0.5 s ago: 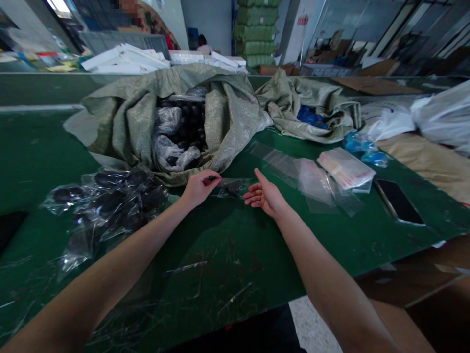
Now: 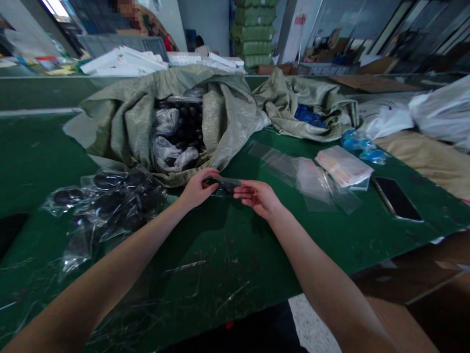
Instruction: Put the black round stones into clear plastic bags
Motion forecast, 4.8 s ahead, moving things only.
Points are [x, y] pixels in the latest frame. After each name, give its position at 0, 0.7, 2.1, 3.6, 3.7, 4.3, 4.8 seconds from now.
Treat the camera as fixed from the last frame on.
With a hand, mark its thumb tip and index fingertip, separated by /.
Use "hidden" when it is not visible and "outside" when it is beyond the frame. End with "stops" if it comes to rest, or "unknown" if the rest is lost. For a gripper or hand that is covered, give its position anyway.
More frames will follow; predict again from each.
left hand: [219, 185]/[220, 173] [230, 187]/[227, 177] [219, 189]/[219, 190] [225, 190]/[223, 185] [225, 189]/[224, 187] [224, 183]/[224, 185] [226, 182]/[227, 184]

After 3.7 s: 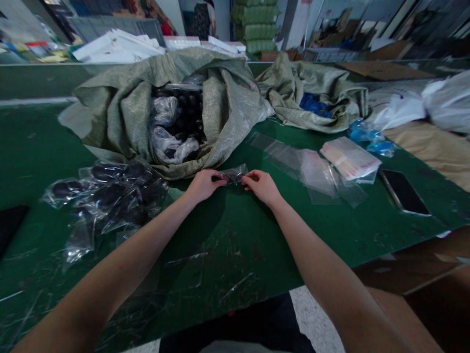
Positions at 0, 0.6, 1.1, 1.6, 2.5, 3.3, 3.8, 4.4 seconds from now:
black stone in clear bag: [233, 176] [233, 173] [235, 172] [235, 168] [233, 169] [169, 191] hidden hidden
clear plastic bag: hidden hidden hidden hidden hidden [105, 315] [105, 315] [176, 253]
left hand: [227, 182]/[226, 180] [226, 176]/[226, 178] [228, 174]/[229, 177] [227, 172]/[228, 175] [235, 176]/[228, 177] [161, 199]/[166, 197] unknown
right hand: [242, 178]/[243, 180] [244, 174]/[244, 176] [242, 176]/[244, 179] [244, 171]/[246, 176] [242, 173]/[244, 174] [235, 178]/[234, 177] [140, 257]/[148, 236] [196, 240]/[193, 240]

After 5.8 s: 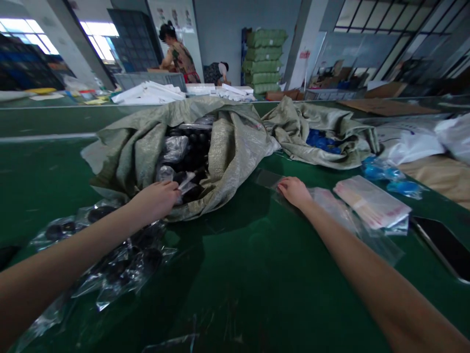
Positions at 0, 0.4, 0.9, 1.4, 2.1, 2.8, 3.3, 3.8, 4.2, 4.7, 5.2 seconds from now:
black round stone: hidden hidden [204, 151] [201, 213] [219, 215] [214, 213] [217, 218] [218, 220] [216, 219] [217, 222] [223, 229]
clear plastic bag: [269, 180] [265, 181] [291, 161] [266, 184] [248, 209] [239, 214] [234, 210] [238, 209] [238, 209] [236, 213] [244, 207]
left hand: [172, 197]/[180, 197] [208, 173]/[202, 168] [209, 158]/[201, 151] [207, 205]/[209, 205] [242, 220]/[232, 220] [229, 215]/[230, 213] [240, 218]/[234, 225] [239, 219]/[241, 221] [235, 214]/[237, 225] [237, 216]/[242, 221] [231, 223]/[229, 226]
right hand: [280, 185]/[278, 186] [278, 185]/[277, 186] [306, 173]/[301, 175] [280, 202]/[275, 202] [243, 235]/[223, 230] [253, 210]/[252, 209] [237, 228]/[233, 224] [242, 228]/[233, 220] [239, 228]/[237, 215] [247, 221]/[242, 217] [250, 224]/[243, 220]

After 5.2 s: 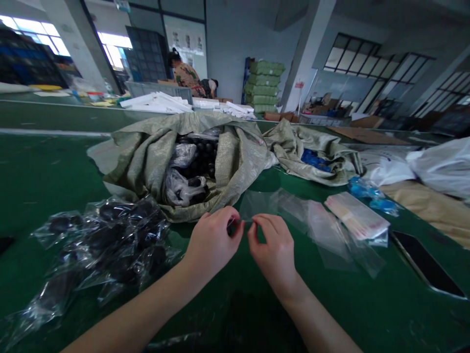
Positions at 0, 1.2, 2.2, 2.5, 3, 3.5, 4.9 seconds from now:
black round stone: [231, 227] [228, 229] [230, 231] [228, 221] [235, 230] [236, 228] [247, 228]
clear plastic bag: [251, 209] [243, 218] [247, 226] [246, 224] [243, 213] [242, 212] [238, 221]
left hand: [239, 223]/[237, 225] [234, 218]/[231, 227] [239, 223]/[235, 237] [240, 216]/[234, 231] [241, 210]/[239, 218] [239, 207]/[238, 214] [235, 215]/[228, 225]
right hand: [256, 224]/[250, 220] [249, 225]/[258, 212] [261, 228]/[264, 217] [259, 227]/[259, 216] [233, 243]/[238, 235] [234, 242]/[238, 226] [249, 240]/[245, 222]

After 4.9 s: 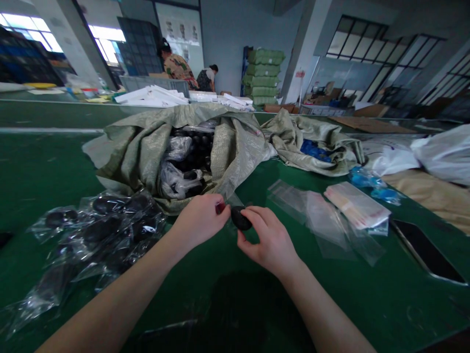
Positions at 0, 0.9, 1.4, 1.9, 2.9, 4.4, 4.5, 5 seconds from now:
black round stone: [241, 219] [243, 216] [242, 214] [240, 217] hidden [222, 220] [222, 218] [237, 226]
clear plastic bag: [233, 212] [230, 199] [229, 200] [236, 213] [232, 200] [229, 213] [229, 213] [236, 219]
left hand: [229, 206]/[223, 216] [235, 217]/[230, 219] [238, 218]/[235, 223] [236, 211]/[233, 222] [226, 209]/[225, 214] [223, 198]/[220, 204] [221, 196]/[218, 202] [225, 205]/[223, 214]
right hand: [243, 231]/[239, 213] [244, 225]/[243, 207] [242, 224]/[241, 205] [237, 226]/[237, 207] [241, 198]/[242, 182] [236, 219]/[237, 223] [242, 215]/[242, 219] [253, 210]/[253, 213]

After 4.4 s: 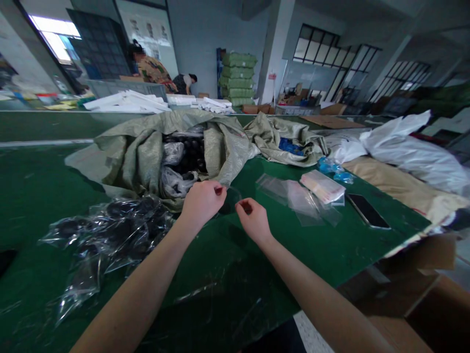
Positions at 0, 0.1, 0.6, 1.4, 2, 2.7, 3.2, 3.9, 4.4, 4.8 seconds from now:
black round stone: [225, 206] [225, 204] [236, 210] [238, 211] [240, 214] [239, 214] [239, 215] [241, 215] [240, 211] [241, 208]
clear plastic bag: [230, 200] [230, 199] [235, 205] [237, 208] [240, 213] [240, 214] [239, 215] [240, 214] [238, 210] [239, 206]
left hand: [225, 188]/[221, 194] [223, 187]/[220, 193] [226, 194]/[224, 203] [231, 193]/[231, 192] [239, 201]/[237, 201] [239, 203]/[239, 201] [241, 203]/[241, 202] [236, 202]/[238, 202] [228, 191]/[229, 191] [201, 177]/[194, 181]
right hand: [236, 204]/[237, 207] [240, 200]/[240, 204] [247, 196]/[247, 199] [242, 200]/[241, 200] [242, 202]/[239, 204] [242, 202]/[238, 203] [244, 203]/[240, 204] [243, 205]/[239, 207] [247, 201]/[245, 203] [251, 196]/[250, 196]

